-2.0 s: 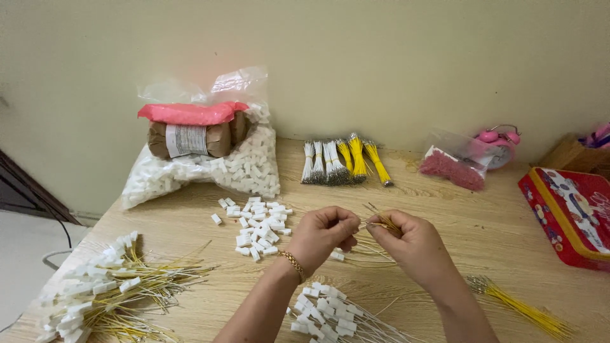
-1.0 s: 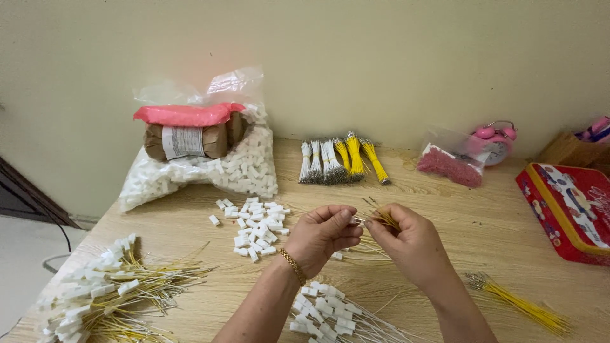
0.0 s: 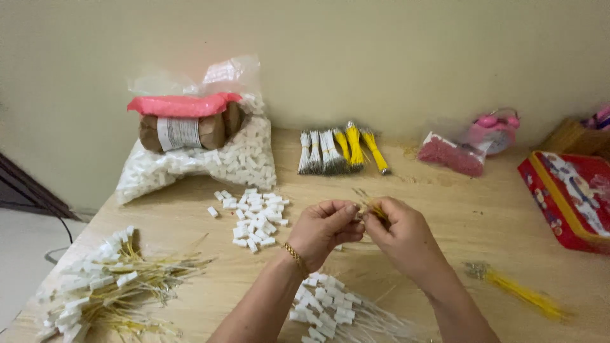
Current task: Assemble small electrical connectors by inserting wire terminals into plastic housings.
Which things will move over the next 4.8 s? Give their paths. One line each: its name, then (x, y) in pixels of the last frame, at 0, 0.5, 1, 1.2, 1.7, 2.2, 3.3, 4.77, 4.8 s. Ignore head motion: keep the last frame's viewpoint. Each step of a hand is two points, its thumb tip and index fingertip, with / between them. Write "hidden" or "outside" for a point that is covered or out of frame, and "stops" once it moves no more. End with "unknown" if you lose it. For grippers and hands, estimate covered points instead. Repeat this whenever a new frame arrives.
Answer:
small bunch of yellow wires: (377, 212) (376, 213) (433, 187) (421, 195) (393, 213) (378, 214) (370, 218) (385, 212) (384, 211)
white connector with wire lead: hidden hidden hidden (334, 279) (335, 248) (340, 219) (351, 219) hidden hidden
left hand: (350, 210)/(354, 210) (349, 212)/(350, 211) (336, 281)/(340, 265) (329, 291)/(332, 278) (336, 256)/(338, 249) (340, 222)/(345, 214) (345, 220)/(348, 216) (342, 257)/(344, 253) (342, 251)/(346, 245)
right hand: (371, 222)/(365, 218) (367, 215)/(368, 225) (420, 189)/(418, 180) (404, 199)/(399, 193) (373, 216)/(369, 212) (365, 221)/(362, 224) (364, 228)/(358, 227) (368, 220)/(365, 213) (369, 222)/(366, 214)

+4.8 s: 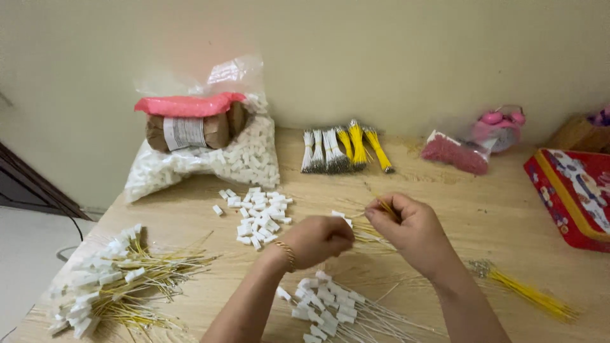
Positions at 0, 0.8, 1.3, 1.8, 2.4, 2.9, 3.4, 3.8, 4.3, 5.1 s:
small bunch of yellow wires: (388, 209) (378, 215) (376, 216) (365, 214) (372, 202) (376, 201) (371, 206) (353, 200) (371, 211) (366, 225)
white connector with wire lead: (350, 242) (355, 215) (356, 214) (353, 219) hidden hidden hidden hidden hidden hidden
white connector with wire lead: hidden hidden hidden hidden hidden hidden (327, 270) (318, 236) (347, 218) (344, 228)
left hand: (346, 248)/(351, 242) (347, 210)/(355, 210) (348, 209)/(354, 210) (350, 210)/(348, 215) (360, 281)/(354, 266) (356, 275)/(359, 272) (323, 278)/(325, 270) (317, 242)/(322, 240) (344, 220)/(349, 214) (341, 224)/(343, 225)
right hand: (373, 219)/(370, 211) (365, 224)/(362, 220) (365, 223)/(361, 224) (359, 219)/(362, 226) (370, 208)/(368, 211) (375, 209)/(370, 202) (366, 211)/(362, 208) (347, 205)/(349, 211) (369, 217)/(365, 211) (355, 238)/(353, 222)

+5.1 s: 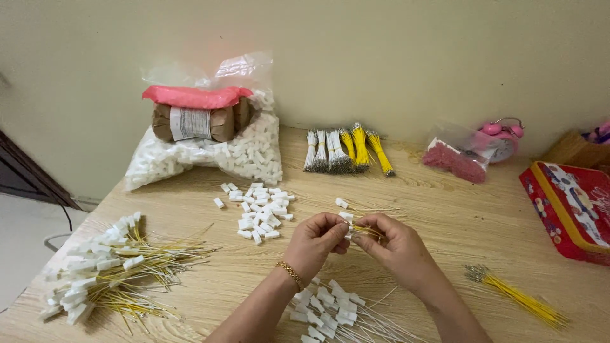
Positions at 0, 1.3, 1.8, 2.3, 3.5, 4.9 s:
right hand: (358, 243)/(357, 227) (364, 237)/(363, 236) (363, 240)/(362, 240) (363, 232)/(364, 239) (373, 220)/(365, 221) (365, 234)/(360, 230)

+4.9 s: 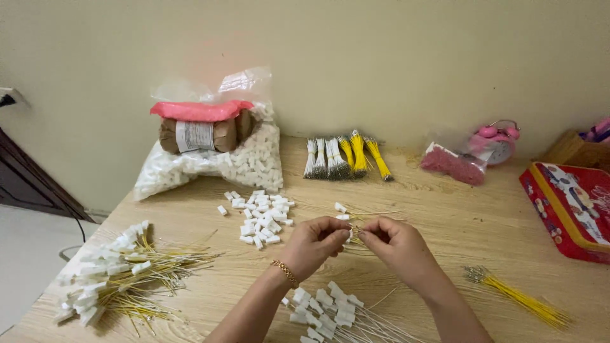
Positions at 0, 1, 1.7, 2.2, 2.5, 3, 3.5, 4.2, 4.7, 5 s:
small bunch of yellow wires: (372, 232) (373, 234) (370, 237) (369, 236) (388, 216) (387, 213) (382, 220) (371, 238) stops
white connector with wire lead: (350, 232) (348, 231) (346, 237) (350, 238) (339, 245) hidden hidden hidden hidden hidden
white connector with wire lead: hidden hidden hidden hidden hidden hidden (366, 288) (346, 234) stops
left hand: (346, 236)/(351, 233) (342, 232)/(346, 231) (340, 234)/(344, 232) (344, 232)/(346, 232) (355, 248)/(353, 228) (367, 299)/(359, 297) (361, 292)/(360, 285) (338, 241)/(341, 228) (341, 243)/(342, 230) (342, 243)/(343, 229)
right hand: (365, 239)/(360, 236) (364, 239)/(360, 236) (361, 242)/(357, 243) (358, 239)/(358, 243) (393, 213)/(384, 204) (382, 221)/(378, 208) (376, 225)/(371, 221) (365, 242)/(361, 241) (365, 241)/(361, 240) (363, 243)/(358, 244)

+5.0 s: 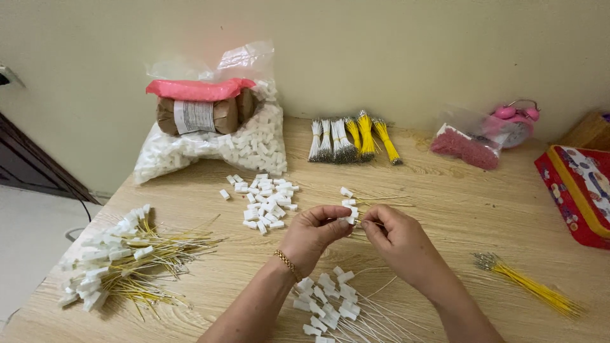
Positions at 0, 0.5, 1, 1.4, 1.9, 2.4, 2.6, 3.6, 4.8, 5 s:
thick bunch of yellow wires: (522, 281) (522, 281) (522, 281) (530, 274) (517, 263) (550, 258) (567, 246) (603, 258) (596, 245) (604, 217)
white connector with wire lead: hidden hidden (349, 272) (362, 251) (360, 239) (358, 238) (358, 238) (358, 239) (357, 240) hidden
left hand: (346, 227)/(347, 213) (353, 224)/(350, 214) (355, 283)/(346, 269) (371, 257)/(367, 252) (367, 247)/(364, 241) (365, 246)/(365, 241) (366, 247)/(364, 241) (366, 248)/(365, 242) (364, 249)/(363, 240) (374, 264)/(368, 249)
right hand: (367, 228)/(362, 229) (367, 223)/(365, 229) (397, 215)/(393, 209) (509, 282)/(527, 264) (519, 269)/(517, 268) (548, 261)/(545, 266) (558, 248)/(559, 251) (590, 254)/(583, 240) (577, 236)/(560, 230) (595, 209)/(581, 201)

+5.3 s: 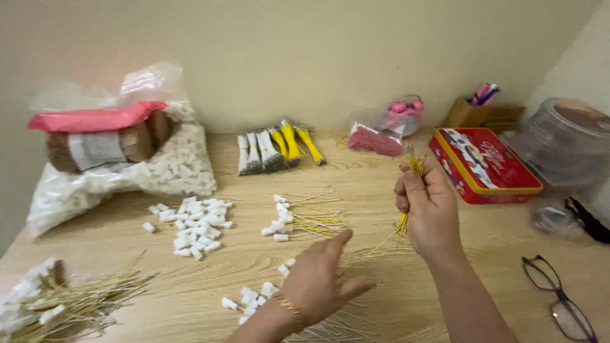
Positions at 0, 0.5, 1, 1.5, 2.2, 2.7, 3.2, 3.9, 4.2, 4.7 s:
thick bunch of yellow wires: (414, 177) (324, 257) (393, 198) (380, 200) (321, 215) (316, 214) (311, 220) (305, 226) (303, 228) (301, 219)
white connector with wire lead: hidden hidden hidden (293, 264) (293, 264) (288, 250) (280, 230) (285, 235) (289, 235) (289, 230)
left hand: (375, 285)/(347, 230) (323, 270)/(314, 275) (307, 255)/(309, 243) (300, 234)/(302, 223) (280, 219)/(281, 214) (291, 256)/(293, 249) (275, 229)/(279, 218) (279, 238)/(281, 230) (281, 237)/(282, 230) (285, 229)/(282, 223)
right hand: (409, 173)/(399, 170) (335, 272)/(322, 265) (387, 199)/(377, 187) (374, 205)/(360, 197) (321, 220)/(317, 228) (300, 228)/(303, 224) (300, 230)/(299, 231) (298, 236)/(300, 241) (299, 237)/(299, 242) (303, 229)/(298, 236)

